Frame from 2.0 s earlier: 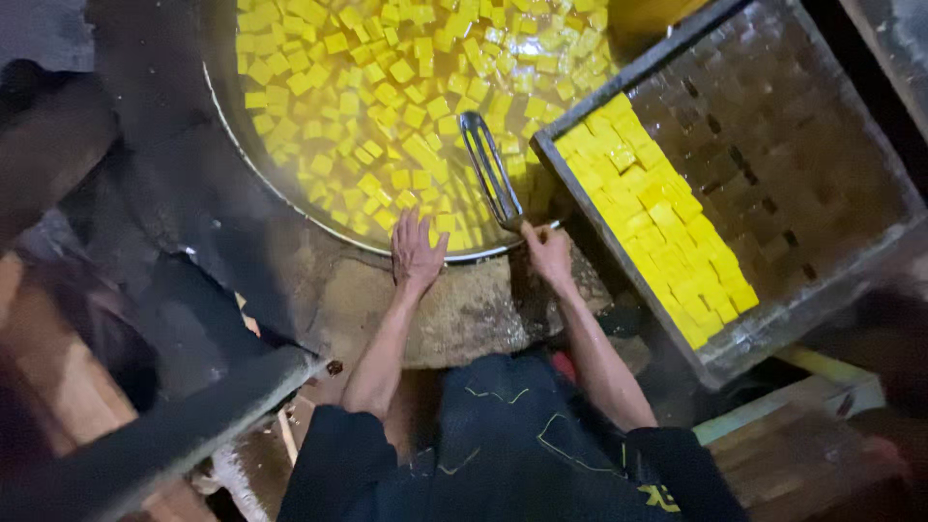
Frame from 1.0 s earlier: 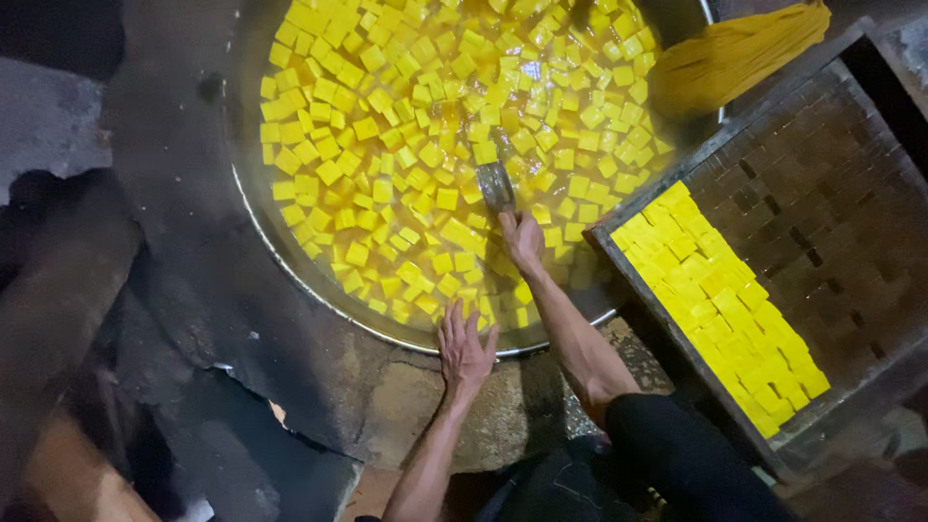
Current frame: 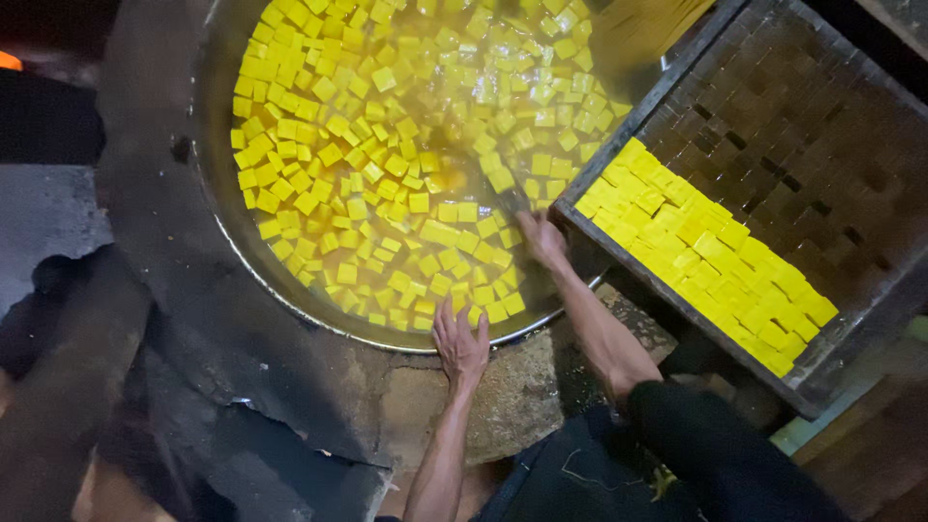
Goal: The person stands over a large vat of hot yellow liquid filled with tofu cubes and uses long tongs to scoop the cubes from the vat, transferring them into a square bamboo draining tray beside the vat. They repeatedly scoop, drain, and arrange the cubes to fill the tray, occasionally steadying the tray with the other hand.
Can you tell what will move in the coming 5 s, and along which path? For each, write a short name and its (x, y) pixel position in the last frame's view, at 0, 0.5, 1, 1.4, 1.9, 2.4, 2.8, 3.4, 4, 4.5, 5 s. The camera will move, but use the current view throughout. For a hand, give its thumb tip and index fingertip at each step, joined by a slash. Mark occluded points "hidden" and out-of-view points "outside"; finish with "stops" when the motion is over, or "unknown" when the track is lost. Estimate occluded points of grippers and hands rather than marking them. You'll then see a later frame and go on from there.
long slotted metal spatula: (493, 174) (520, 119) (715, 170) (753, 182) outside (909, 350) (889, 376) outside (705, 214) (492, 248) (460, 193)
square woven bamboo tray: (768, 188) (768, 188) (768, 188) (768, 188) (768, 188) (762, 194) (754, 212) (767, 211) stops
scoop of yellow tofu cubes: (493, 167) (516, 93) (691, 149) (688, 176) (664, 179) (664, 179) (664, 179) (664, 179) hidden hidden hidden
left hand: (485, 317)/(466, 302) (468, 318)/(454, 309) (548, 217)/(541, 198) (679, 145)/(688, 113) (712, 193)/(695, 152) (601, 172)/(583, 167) (584, 187)/(561, 198) outside outside (480, 314)/(451, 294) (487, 322)/(457, 303)
right hand: (513, 205)/(529, 210) (567, 209)/(562, 208) (756, 223)/(774, 223) (776, 253)/(795, 257) (885, 340)/(884, 343) (844, 376)/(834, 365) (832, 397)/(820, 396) (888, 449)/(889, 455) (678, 324)/(689, 319) (527, 287)/(538, 287) (470, 217)/(490, 217)

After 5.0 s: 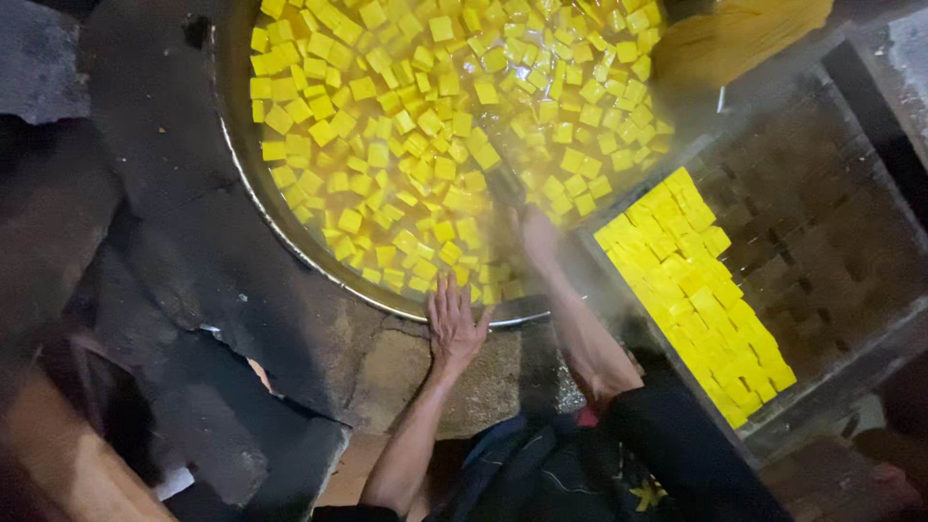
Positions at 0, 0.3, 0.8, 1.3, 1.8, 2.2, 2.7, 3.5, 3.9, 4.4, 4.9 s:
long slotted metal spatula: (497, 171) (467, 154) (491, 165) (507, 82) (762, 307) (762, 316) (788, 393) (741, 251) (517, 229) (476, 161) (498, 202)
scoop of yellow tofu cubes: (481, 149) (460, 131) (488, 154) (501, 35) (771, 283) (740, 298) (726, 284) hidden hidden hidden hidden
scoop of yellow tofu cubes: hidden hidden hidden hidden hidden hidden hidden hidden hidden (452, 129) (498, 192)
left hand: (492, 307)/(465, 280) (489, 308)/(464, 282) (485, 310)/(463, 285) (472, 312)/(457, 290) (517, 298)/(515, 276) (685, 284)/(697, 258) (724, 263)/(746, 242) (518, 293)/(506, 269) (475, 289)/(448, 271) (478, 297)/(452, 276) (478, 303)/(453, 282)
right hand: (502, 198)/(519, 204) (488, 202)/(488, 222) (501, 199)/(507, 214) (521, 179)/(511, 183) (776, 376)/(780, 372) (769, 367)/(784, 367) (802, 462)/(817, 470) (751, 337)/(762, 337) (538, 267)/(544, 274) (499, 201)/(509, 209) (510, 241)/(515, 261)

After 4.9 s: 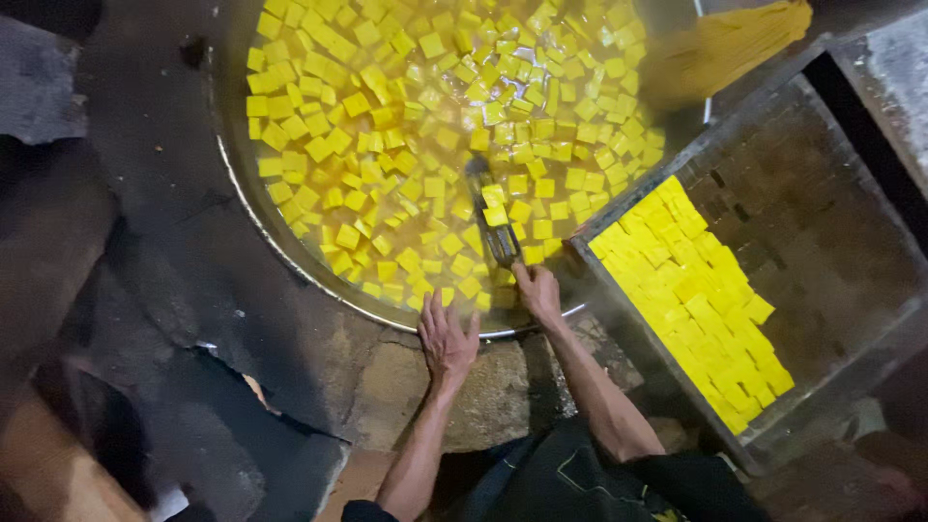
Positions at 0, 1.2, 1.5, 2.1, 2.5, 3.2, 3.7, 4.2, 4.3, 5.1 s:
long slotted metal spatula: (494, 215) (750, 353) (785, 374) (828, 431) (797, 455) (728, 278) (494, 232) (479, 198) (472, 192) (459, 176)
scoop of yellow tofu cubes: (494, 204) (750, 329) (763, 346) (755, 356) (742, 335) hidden hidden hidden hidden hidden
left hand: (477, 315)/(451, 295) (464, 314)/(457, 302) (587, 310)/(585, 297) (739, 337)/(760, 318) (772, 369)/(781, 354) (634, 315)/(630, 285) (487, 311)/(456, 285) (487, 316)/(460, 293) stops
right hand: (507, 253)/(513, 272) (780, 429)/(784, 422) (810, 434)/(826, 439) (815, 503)/(822, 504) (774, 520)/outside (712, 365)/(704, 364) (514, 264)/(522, 275) (491, 221)/(502, 213) (478, 212)/(489, 205) (478, 216)/(487, 227)

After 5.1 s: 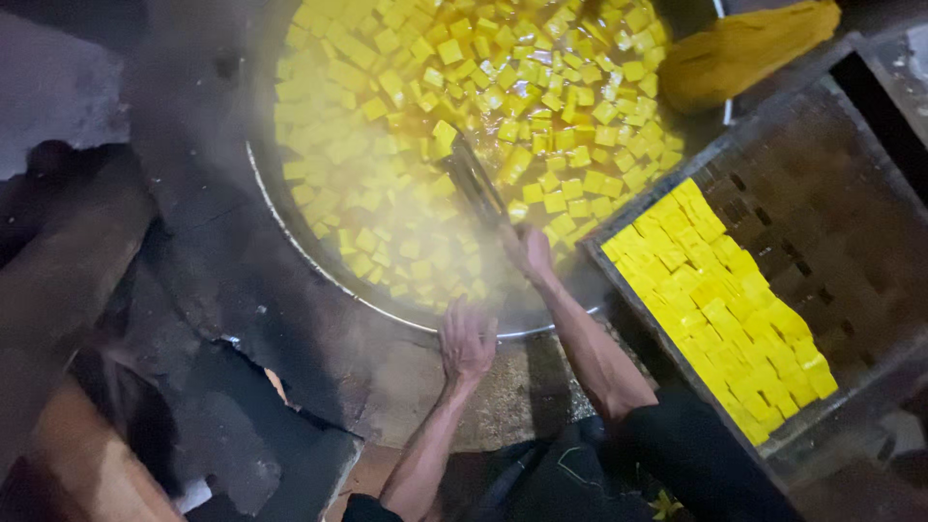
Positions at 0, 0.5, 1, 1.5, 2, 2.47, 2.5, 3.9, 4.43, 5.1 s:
long slotted metal spatula: (476, 181) (517, 212) (519, 172) (523, 147) (522, 209) (539, 134) (555, 136) (812, 185) (516, 227) (472, 174)
scoop of yellow tofu cubes: hidden hidden (527, 131) (526, 110) (516, 204) (542, 119) (557, 120) hidden hidden hidden
left hand: (495, 321)/(473, 301) (491, 324)/(473, 302) (482, 333)/(464, 308) (477, 333)/(460, 307) (453, 324)/(427, 306) (467, 308)/(447, 287) (472, 307)/(452, 286) (620, 248)/(614, 205) (484, 309)/(458, 284) (492, 321)/(468, 294)
right hand: (494, 221)/(503, 232) (516, 241)/(517, 261) (517, 200)/(516, 213) (530, 211)/(538, 209) (524, 245)/(531, 252) (559, 227)/(549, 230) (570, 234)/(559, 238) (781, 295)/(775, 290) (533, 266)/(541, 278) (485, 203)/(497, 216)

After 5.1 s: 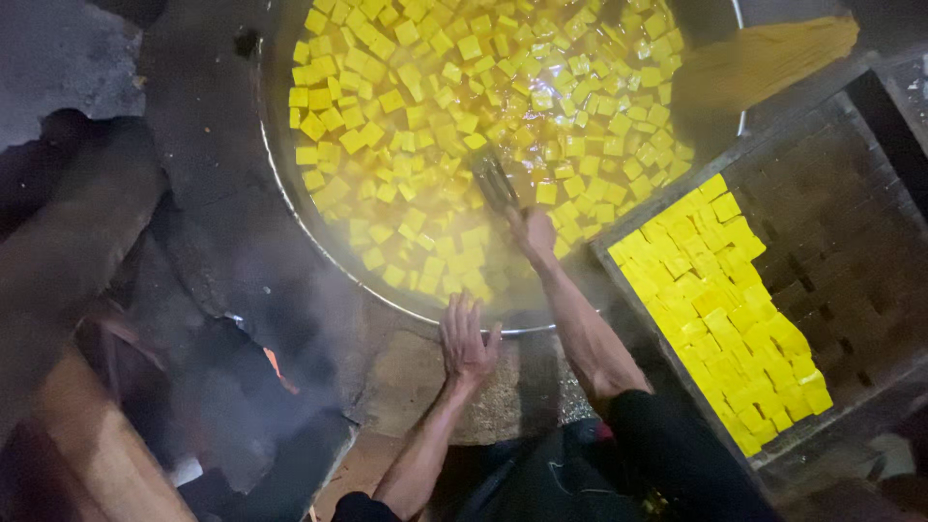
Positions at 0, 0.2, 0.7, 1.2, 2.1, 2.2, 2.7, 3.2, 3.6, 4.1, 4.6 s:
long slotted metal spatula: (490, 171) (473, 150) (539, 210) (525, 162) (686, 198) (736, 251) (812, 323) (819, 373) (808, 287) (522, 243) (511, 181)
scoop of yellow tofu cubes: hidden (461, 108) (541, 206) (526, 142) (692, 165) (742, 220) (774, 305) (755, 304) hidden hidden hidden
left hand: (500, 324)/(477, 294) (499, 322)/(476, 294) (495, 328)/(473, 298) (490, 326)/(470, 299) (477, 321)/(462, 295) (497, 322)/(482, 297) (665, 279)/(673, 253) (735, 294)/(757, 273) (508, 283)/(501, 268) (456, 317)/(440, 295) (486, 323)/(464, 296)
right hand: (502, 202)/(512, 216) (490, 187)/(496, 202) (549, 258)/(552, 268) (528, 202)/(530, 217) (703, 286)/(696, 282) (762, 333)/(758, 324) (816, 393)/(833, 397) (817, 450)/(839, 456) (783, 378)/(783, 376) (539, 276)/(541, 286) (512, 216)/(518, 226)

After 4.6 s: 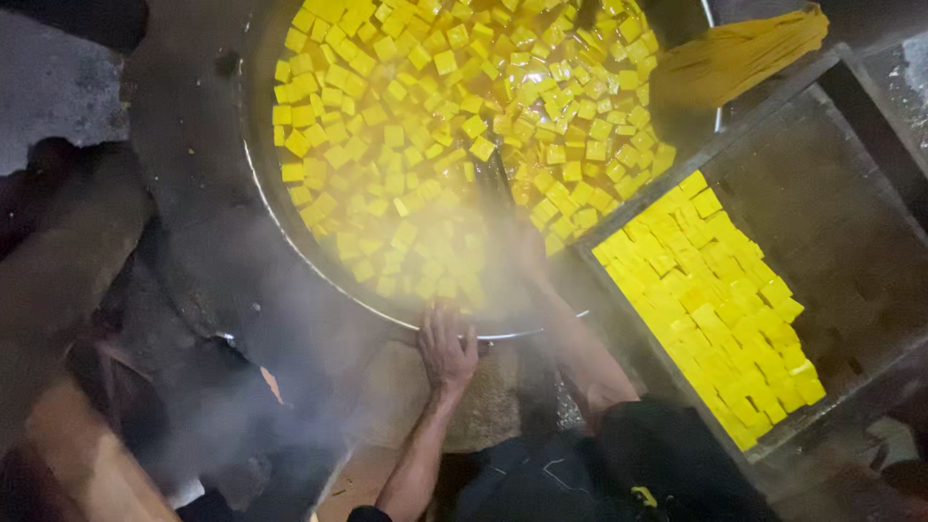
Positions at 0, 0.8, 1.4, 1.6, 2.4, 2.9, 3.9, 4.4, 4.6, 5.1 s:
long slotted metal spatula: (493, 181) (505, 191) (519, 94) (592, 159) (817, 369) (852, 456) (535, 235) (502, 190) (504, 168) (505, 188)
scoop of yellow tofu cubes: (478, 139) (503, 182) (512, 76) (585, 135) (788, 361) (753, 312) hidden hidden hidden hidden
scoop of yellow tofu cubes: hidden hidden hidden hidden hidden hidden hidden (492, 156) (503, 140) (508, 178)
left hand: (473, 326)/(451, 299) (464, 333)/(446, 308) (447, 332)/(429, 307) (443, 329)/(429, 305) (689, 340)/(702, 324) (787, 375)/(803, 350) (499, 328)/(466, 300) (501, 341)/(470, 315) stops
right hand: (495, 216)/(503, 226) (513, 235)/(521, 240) (522, 187)/(519, 186) (610, 262)/(611, 257) (841, 440)/(864, 447) (818, 521)/(812, 519) (551, 272)/(559, 281) (512, 217)/(515, 234) (507, 197)/(509, 220) (526, 246)/(528, 252)

